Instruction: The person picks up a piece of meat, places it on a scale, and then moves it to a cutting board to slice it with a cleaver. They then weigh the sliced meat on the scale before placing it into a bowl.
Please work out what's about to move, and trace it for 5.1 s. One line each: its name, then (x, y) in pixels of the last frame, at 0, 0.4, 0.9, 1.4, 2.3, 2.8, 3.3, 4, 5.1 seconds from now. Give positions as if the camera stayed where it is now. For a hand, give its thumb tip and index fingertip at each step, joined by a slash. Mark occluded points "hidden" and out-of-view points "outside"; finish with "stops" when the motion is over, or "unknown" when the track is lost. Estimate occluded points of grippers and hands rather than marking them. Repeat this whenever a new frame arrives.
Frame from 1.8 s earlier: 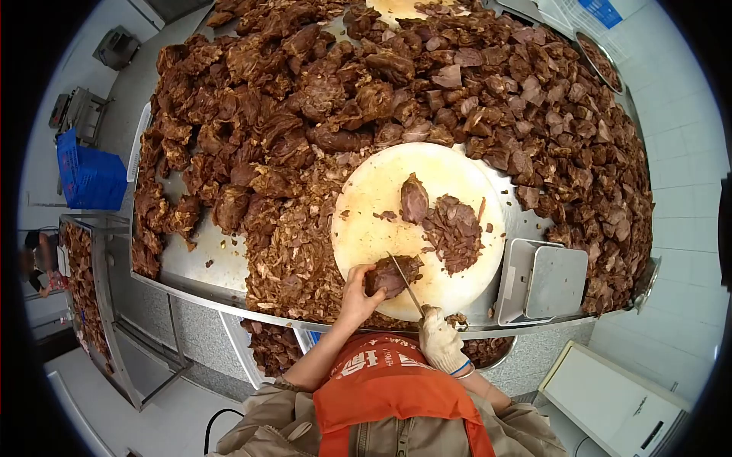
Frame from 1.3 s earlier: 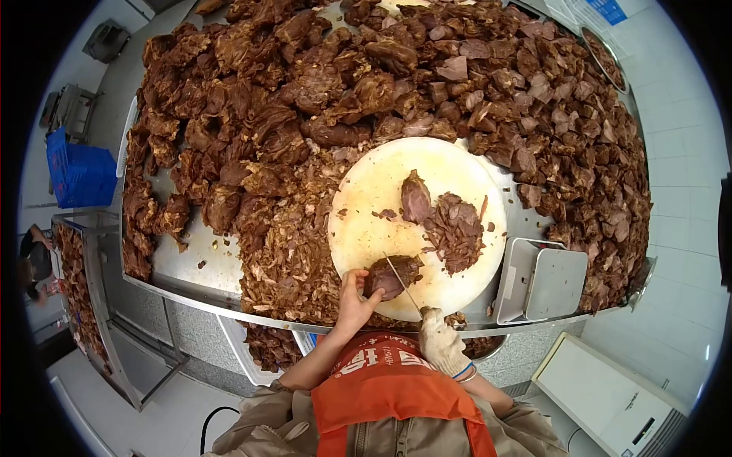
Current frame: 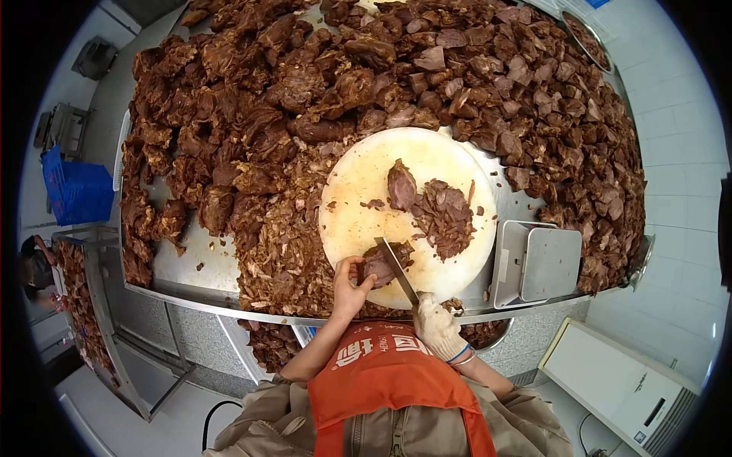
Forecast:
steel cleaver: (399, 272) (394, 272) (395, 271) (377, 248) (455, 308) (452, 303) (449, 298) (572, 292) (459, 299)
large chunk of cooked meat: (382, 265) (382, 265) (384, 266) (380, 267) (371, 263) (371, 263) (371, 263) (374, 263) (568, 278)
ragged brown meat piece: hidden hidden hidden (393, 250) (425, 238) (553, 263) (548, 264) (559, 253) hidden
left hand: (373, 277)/(361, 261) (377, 279)/(367, 262) (383, 284)/(373, 263) (381, 282)/(374, 262) (425, 262)/(440, 241) (552, 286)/(570, 272) (361, 253)/(351, 231) (381, 278)/(361, 245) (564, 248)/(565, 215)
right hand: (420, 310)/(424, 301) (426, 311)/(428, 303) (426, 309)/(428, 305) (407, 281)/(408, 276) (472, 339)/(475, 335) (459, 319)/(459, 309) (463, 326)/(464, 320) (575, 323)/(578, 322) (470, 325)/(472, 322)

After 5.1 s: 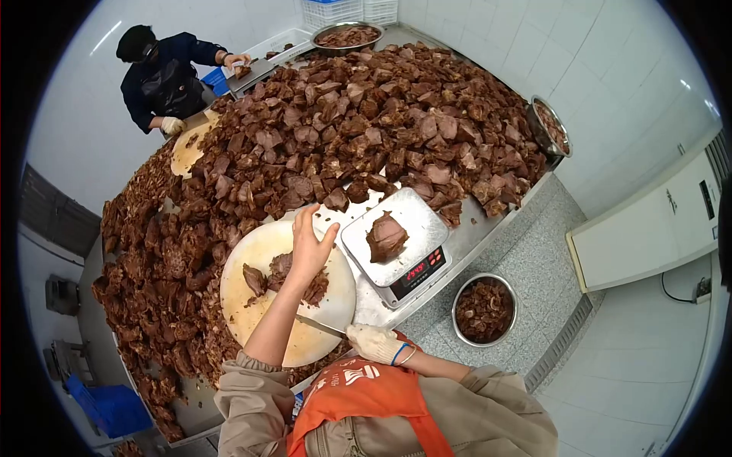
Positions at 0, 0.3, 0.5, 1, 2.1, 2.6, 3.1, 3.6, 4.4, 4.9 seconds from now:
steel cleaver: (321, 326) (325, 330) (329, 329) (334, 323) (276, 335) (282, 327) (269, 339) stops
large chunk of cooked meat: (387, 238) (387, 238) (387, 238) (381, 246) (263, 338) (263, 338) (276, 341) stops
left hand: (340, 227)/(320, 205) (349, 232)/(331, 207) (368, 246)/(375, 202) (373, 262)/(381, 231) (261, 343)/(252, 340) (270, 350)/(251, 338) (275, 348)/(265, 343) stops
right hand: (352, 339)/(356, 335) (353, 341)/(355, 337) (358, 342)/(360, 337) (366, 340)/(369, 336) (301, 349)/(302, 342) (305, 346)/(307, 340) (299, 356)/(298, 350) (293, 355)/(292, 350) stops

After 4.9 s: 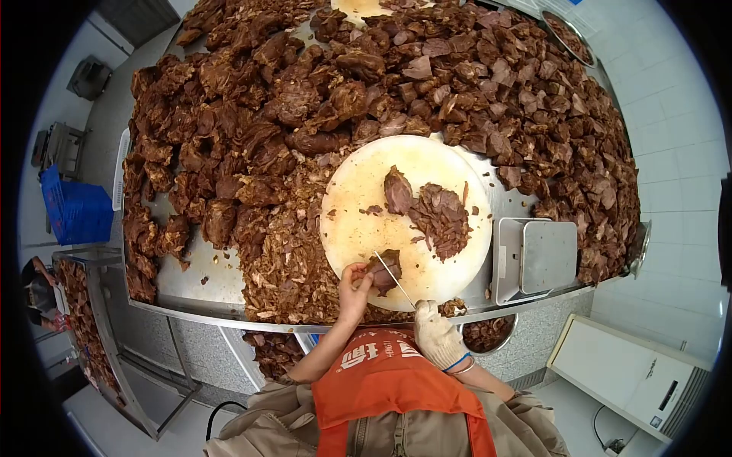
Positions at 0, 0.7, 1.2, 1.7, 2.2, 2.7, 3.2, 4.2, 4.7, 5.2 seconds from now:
steel cleaver: (395, 279) (386, 264) (376, 254) (481, 286) (464, 306) (461, 300) (554, 284) (596, 310) (596, 312) (462, 277)
large chunk of cooked meat: (379, 273) (380, 270) (378, 273) (388, 281) (388, 281) (388, 281) (393, 278) (554, 269) (555, 270) (376, 272)
dark wedge of meat: hidden (390, 260) (387, 260) (405, 261) (548, 258) (543, 257) (545, 257) hidden hidden hidden
left hand: (376, 279)/(365, 267) (378, 281)/(369, 266) (376, 281)/(366, 268) (404, 263)/(420, 251) (547, 273)/(564, 262) (365, 266)/(369, 240) (388, 290)/(390, 266) (540, 248)/(549, 229) (541, 280)/(562, 257) (380, 283)/(355, 257)
right hand: (425, 317)/(426, 310) (419, 299)/(420, 294) (401, 284)/(402, 279) (486, 322)/(492, 320) (471, 330)/(472, 327) (473, 329)/(477, 324) (555, 317)/(557, 314) (583, 335)/(580, 336) (581, 338)/(578, 339) (479, 312)/(482, 302)

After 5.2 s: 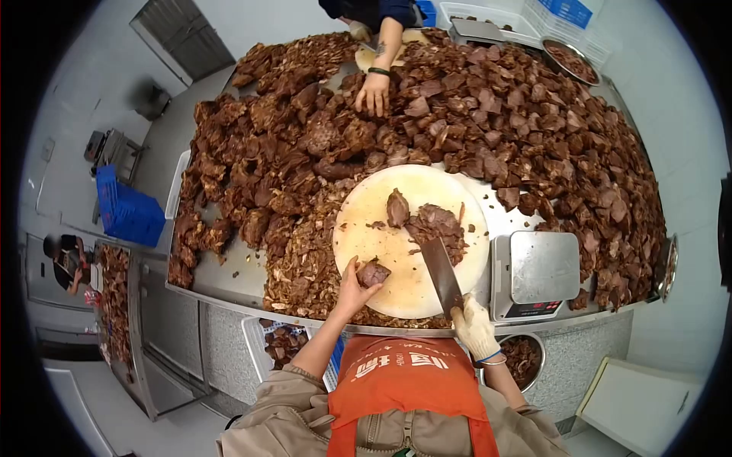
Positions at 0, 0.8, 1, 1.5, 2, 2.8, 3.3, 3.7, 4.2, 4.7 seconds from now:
steel cleaver: (441, 275) (403, 269) (399, 264) (386, 267) (375, 259) (373, 261) (380, 267) (366, 260) (378, 269) (374, 265)
left hand: (374, 284)/(354, 258) (378, 288)/(380, 266) (383, 296)/(382, 276) stops
right hand: (458, 310)/(462, 303) (418, 296)/(418, 282) (420, 293)/(418, 277) (427, 290)/(418, 273) (413, 276)/(406, 264) (408, 278)/(404, 269) (418, 279)/(417, 275) (399, 272)/(396, 268) (421, 289)/(419, 280) (409, 281)/(411, 277)

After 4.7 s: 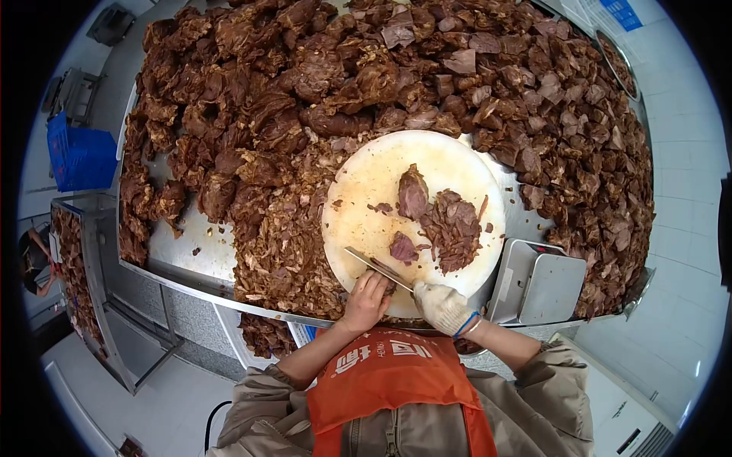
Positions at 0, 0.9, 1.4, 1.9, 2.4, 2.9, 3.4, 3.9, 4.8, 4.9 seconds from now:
steel cleaver: (380, 268) (373, 268) (397, 292) (367, 259) (414, 297) (428, 305) (435, 317) (430, 309) (427, 258) (449, 263)
large chunk of cooked meat: (380, 280) (380, 278) (377, 284) (378, 280) (358, 261) (384, 197) (559, 299) (562, 303) (438, 296) (404, 298)
stack of thin meat slices: (403, 248) (403, 248) (403, 248) (403, 248) (403, 248) (403, 248) (403, 248) (403, 248) (418, 234) (436, 234)
left hand: (385, 298)/(386, 280) (384, 299)/(385, 280) (383, 300)/(384, 281) (383, 299)/(383, 281) (348, 283)/(337, 274) (389, 214)/(378, 175) (546, 309)/(566, 280) (541, 271)/(559, 238) (430, 300)/(443, 268) (397, 301)/(397, 272)
right hand: (423, 295)/(426, 291) (420, 297)/(420, 292) (446, 316)/(446, 316) (408, 285)/(409, 280) (441, 322)/(446, 323) (446, 333)/(451, 330) (446, 325)/(444, 322) (451, 332)/(449, 327) (449, 301)/(452, 301) (460, 299)/(463, 299)

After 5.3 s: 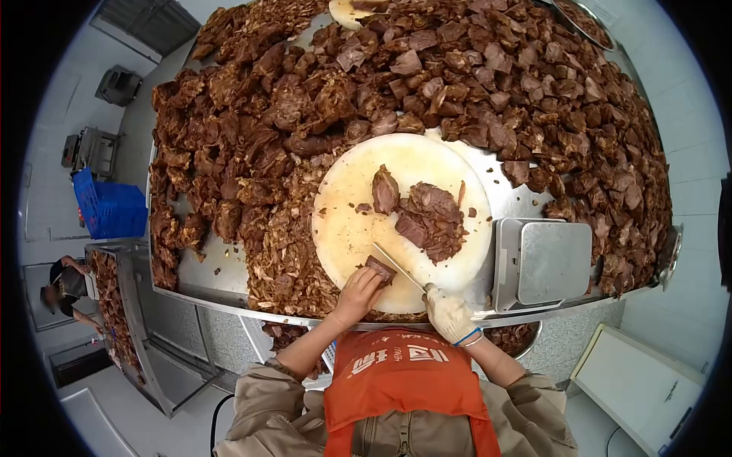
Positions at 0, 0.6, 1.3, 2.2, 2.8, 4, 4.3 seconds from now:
steel cleaver: (399, 266) (386, 277) (391, 276) (384, 247) (385, 278) (438, 307) (412, 295)
large chunk of cooked meat: (379, 272) (374, 270) (374, 268) (375, 271) (372, 273) (556, 266) (553, 266)
pink meat slice: hidden hidden (384, 262) (396, 251) (403, 249) stops
left hand: (380, 292)/(380, 275) (380, 290)/(380, 274) (379, 290)/(379, 271) (377, 291)/(377, 275) (377, 290)/(378, 273) (555, 260)/(548, 241) (536, 234)/(534, 217)
right hand: (430, 298)/(435, 298) (430, 303)/(433, 301) (436, 304)/(438, 299) (410, 280)/(413, 279) (426, 303)/(430, 304) (445, 323)/(449, 323) (430, 319)/(432, 320)

